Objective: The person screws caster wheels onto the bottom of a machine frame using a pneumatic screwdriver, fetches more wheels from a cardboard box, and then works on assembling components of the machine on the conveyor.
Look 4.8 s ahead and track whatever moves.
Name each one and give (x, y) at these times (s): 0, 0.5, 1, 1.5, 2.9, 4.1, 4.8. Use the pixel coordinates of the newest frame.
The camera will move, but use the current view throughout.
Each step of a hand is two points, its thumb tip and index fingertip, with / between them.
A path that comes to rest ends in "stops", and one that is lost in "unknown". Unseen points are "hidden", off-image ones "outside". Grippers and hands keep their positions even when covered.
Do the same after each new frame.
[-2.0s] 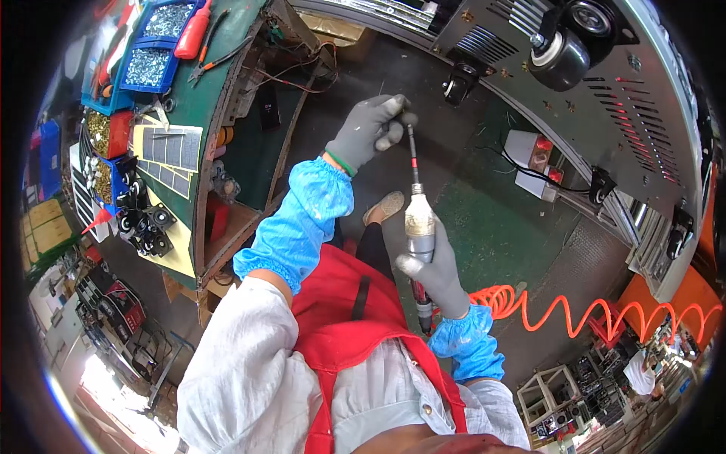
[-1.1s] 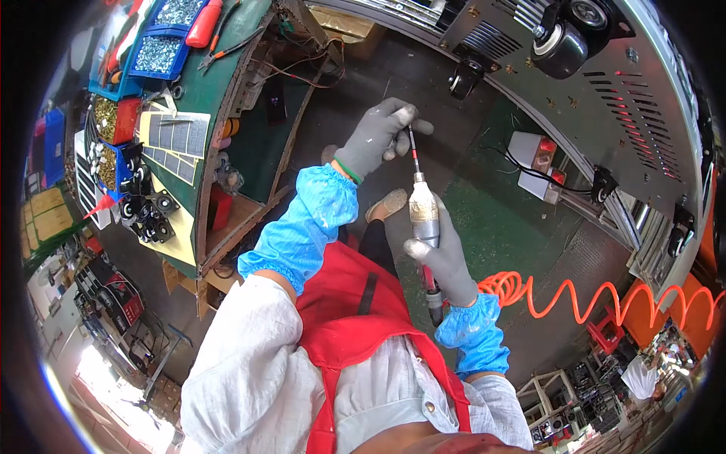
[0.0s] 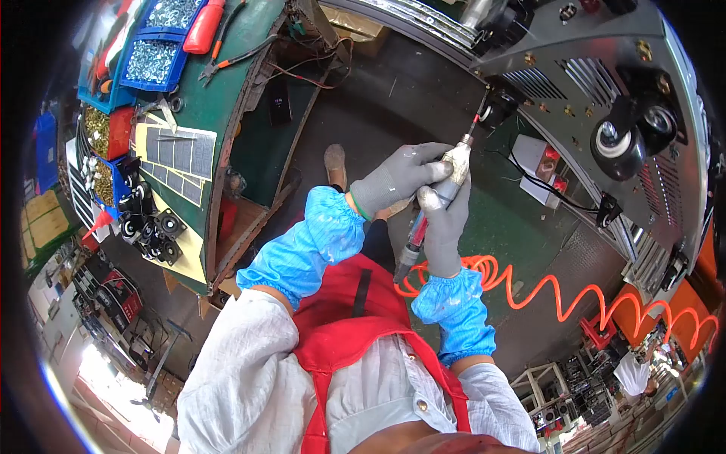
pneumatic screwdriver with orange coiled hose: (440, 191) (440, 176) (565, 333) hidden hidden hidden hidden
gray machine frame with compressor and casters: (613, 131) (613, 131) (613, 131) (611, 88) (661, 116) (680, 132) (646, 108)
left hand: (448, 168)/(457, 154) (445, 156)/(453, 147) (508, 109)/(504, 96) unknown
right hand: (425, 190)/(457, 159) (417, 176)/(455, 151) (544, 348)/(598, 316) unknown

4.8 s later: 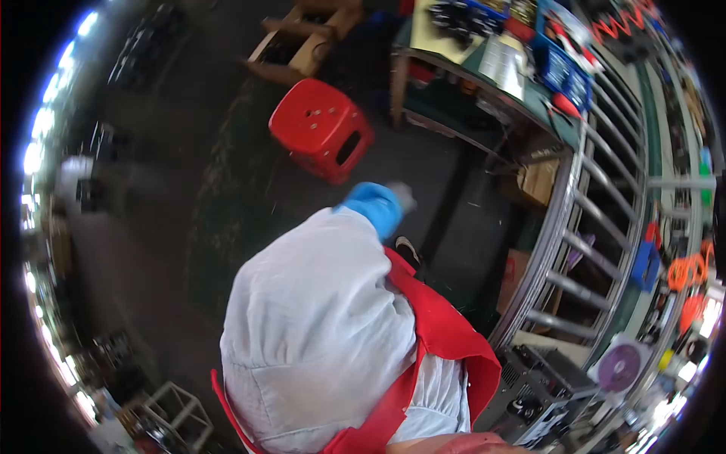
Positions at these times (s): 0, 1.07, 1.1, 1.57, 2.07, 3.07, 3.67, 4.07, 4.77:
single black caster wheel: hidden hidden hidden hidden hidden hidden hidden (308, 35) (285, 18)
left hand: (401, 207)/(402, 204) (230, 255)/(232, 254) (220, 246)/(221, 245) (174, 177)/(175, 179) (183, 39)/(184, 41) (279, 13)/(283, 14) (304, 32)/(313, 29) (308, 32)/(314, 33) (283, 21)/(288, 17)
right hand: (483, 313)/(486, 310) (294, 131)/(294, 130) (285, 123)/(282, 122) (217, 84)/(225, 84) (261, 75)/(261, 82) (300, 75)/(309, 78) unknown

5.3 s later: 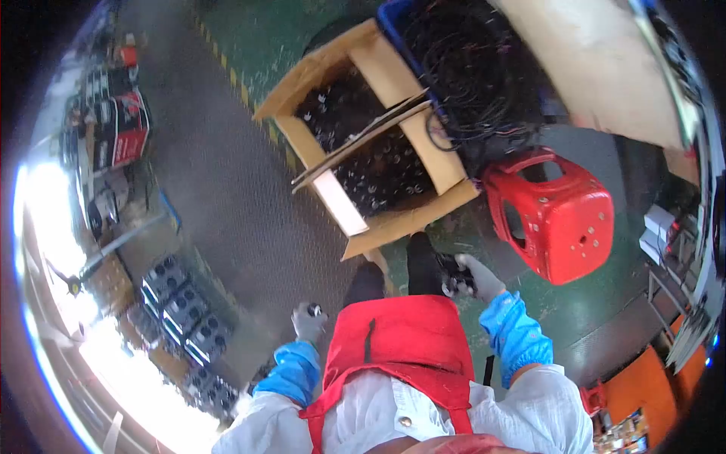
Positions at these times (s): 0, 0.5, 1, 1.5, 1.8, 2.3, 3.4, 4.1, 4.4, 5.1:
single black caster wheel: (314, 310) (408, 328) (588, 331) (716, 236) hidden hidden hidden hidden hidden hidden
handful of black caster wheels: (456, 278) (514, 401) (598, 368) (666, 321) hidden hidden hidden hidden hidden hidden
left hand: (323, 315)/(313, 306) (418, 339)/(407, 318) (584, 343)/(585, 329) (710, 250)/(713, 233) unknown
right hand: (462, 259)/(454, 271) (519, 396)/(517, 396) (580, 370)/(579, 368) (671, 320)/(667, 314) unknown

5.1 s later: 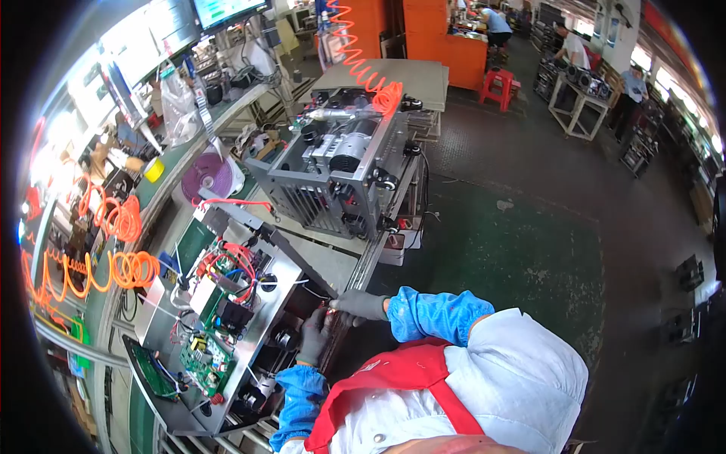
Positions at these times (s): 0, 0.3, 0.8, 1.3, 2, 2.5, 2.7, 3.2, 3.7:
right hand: (333, 306)/(335, 316) (331, 311)/(333, 305) (332, 301)/(335, 301) (333, 306)/(330, 299) (339, 309)/(335, 306) (337, 307)/(335, 304) (337, 306)/(335, 301) (336, 306)/(339, 308) (347, 300)/(345, 301)

